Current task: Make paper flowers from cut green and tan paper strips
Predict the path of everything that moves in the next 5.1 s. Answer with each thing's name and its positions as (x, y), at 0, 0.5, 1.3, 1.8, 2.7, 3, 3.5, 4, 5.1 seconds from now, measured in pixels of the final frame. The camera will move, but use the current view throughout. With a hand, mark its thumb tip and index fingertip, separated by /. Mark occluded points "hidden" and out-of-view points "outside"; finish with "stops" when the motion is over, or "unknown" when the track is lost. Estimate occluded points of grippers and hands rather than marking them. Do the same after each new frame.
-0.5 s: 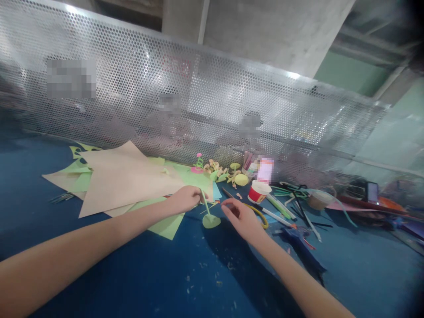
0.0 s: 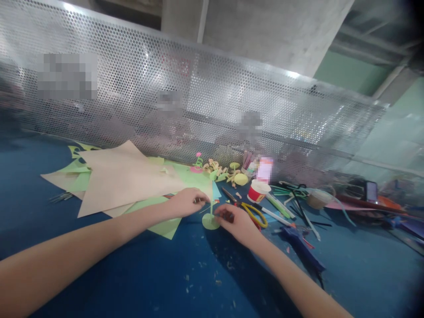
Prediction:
green paper disc with rolled stem: (211, 217) (211, 214) (209, 223) (209, 230) (214, 218) (215, 218) (217, 222) (219, 230) (209, 212)
left hand: (204, 203)/(210, 204) (196, 204)/(204, 208) (201, 228)/(207, 227) (204, 239)/(207, 235) (202, 220)/(204, 218) (201, 221)/(205, 217) (197, 202)/(198, 201) (204, 216)/(207, 209) (216, 208)/(212, 212)
right hand: (217, 218)/(215, 216) (219, 219)/(218, 218) (223, 209)/(224, 218) (210, 231)/(211, 233) (218, 225)/(218, 222) (223, 223)/(221, 220) (232, 221)/(229, 215) (234, 222)/(234, 218) (213, 227)/(208, 207)

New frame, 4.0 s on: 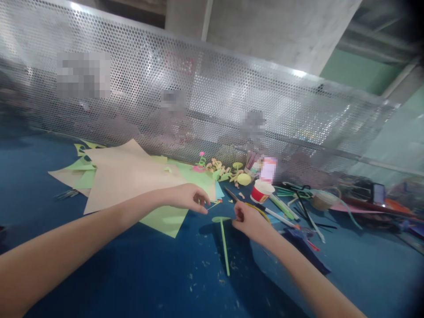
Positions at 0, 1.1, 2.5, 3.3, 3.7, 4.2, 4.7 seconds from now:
green paper disc with rolled stem: (223, 230) (213, 211) (223, 210) stops
left hand: (208, 215)/(210, 208) (220, 207)/(216, 211) (216, 205)/(216, 207) (216, 220)/(221, 216) stops
right hand: (238, 222)/(238, 218) (217, 226)/(213, 206) (229, 205)/(226, 208) (223, 215)/(222, 216) (224, 214)/(223, 216) (227, 210)/(226, 215) (224, 213)/(223, 216)

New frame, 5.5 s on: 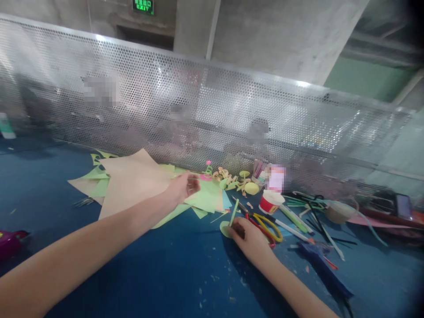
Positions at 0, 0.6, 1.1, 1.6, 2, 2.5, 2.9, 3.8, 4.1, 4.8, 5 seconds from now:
left hand: (192, 174)/(197, 178) (183, 204)/(181, 193) (182, 203)/(180, 192) (205, 224)/(209, 211) (223, 218)/(226, 216) (228, 218)/(226, 221) (228, 226)/(228, 227) (221, 237)/(228, 225) (219, 237)/(227, 226) (224, 240)/(228, 225) (225, 241)/(227, 223)

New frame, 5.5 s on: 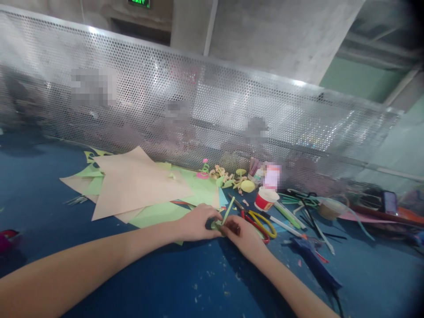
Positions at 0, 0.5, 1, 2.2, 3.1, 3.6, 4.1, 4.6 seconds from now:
green paper disc with rolled stem: (222, 223) (221, 224) (221, 223) (232, 219) (238, 207) (239, 202) (236, 210) (235, 212)
left hand: (221, 236)/(223, 223) (221, 237)/(222, 223) (224, 234)/(222, 214) (222, 228)/(228, 212) (210, 187)/(215, 195) (181, 176)/(178, 176) (166, 191)/(165, 184) (172, 181)/(168, 174)
right hand: (223, 228)/(224, 228) (223, 227)/(224, 218) (226, 226)/(226, 217) (236, 222)/(232, 220) (242, 210)/(241, 207) (247, 200)/(246, 201) (241, 210)/(239, 206) (240, 209)/(238, 208)

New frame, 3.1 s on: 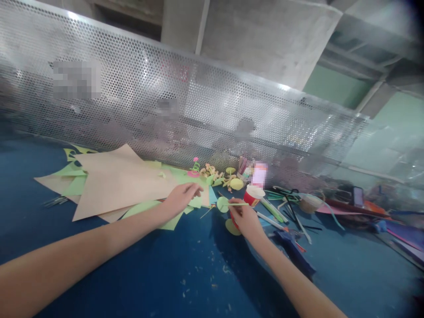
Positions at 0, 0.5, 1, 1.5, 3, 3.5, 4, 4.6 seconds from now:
small pale green paper curl: (161, 174) (161, 174) (161, 174) (161, 174) hidden (189, 182) (181, 190) (179, 191)
left hand: (199, 185)/(204, 193) (170, 175)/(167, 175) (155, 190)/(154, 183) (161, 180)/(158, 173) unknown
right hand: (230, 207)/(229, 204) (235, 197)/(234, 198) (228, 207)/(227, 203) (228, 206)/(226, 205) (236, 205)/(232, 206) stops

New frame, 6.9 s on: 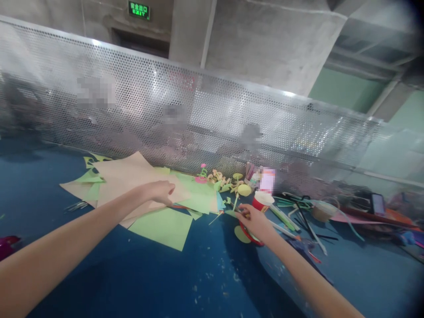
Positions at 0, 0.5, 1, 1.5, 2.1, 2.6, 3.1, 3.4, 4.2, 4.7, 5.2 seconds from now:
tan paper sheet: (136, 191) (141, 197) (184, 238) (191, 237) (192, 235) stops
left hand: (172, 206)/(171, 196) (180, 185)/(182, 187) (199, 279)/(202, 277) (168, 258)/(169, 265) (165, 255)/(162, 257) (164, 254)/(161, 255) (165, 251)/(166, 250) (223, 287)/(230, 273) (223, 300)/(230, 270) (223, 304)/(228, 275) (205, 266)/(211, 270)
right hand: (237, 214)/(238, 210) (240, 215)/(244, 210) (230, 274)/(223, 271) (233, 271)/(226, 271) (231, 263)/(233, 264) (231, 266)/(233, 268) (231, 267)/(234, 269) (232, 268)/(233, 269) (242, 265)/(240, 263) (236, 269)/(228, 268) (234, 273)/(224, 271)

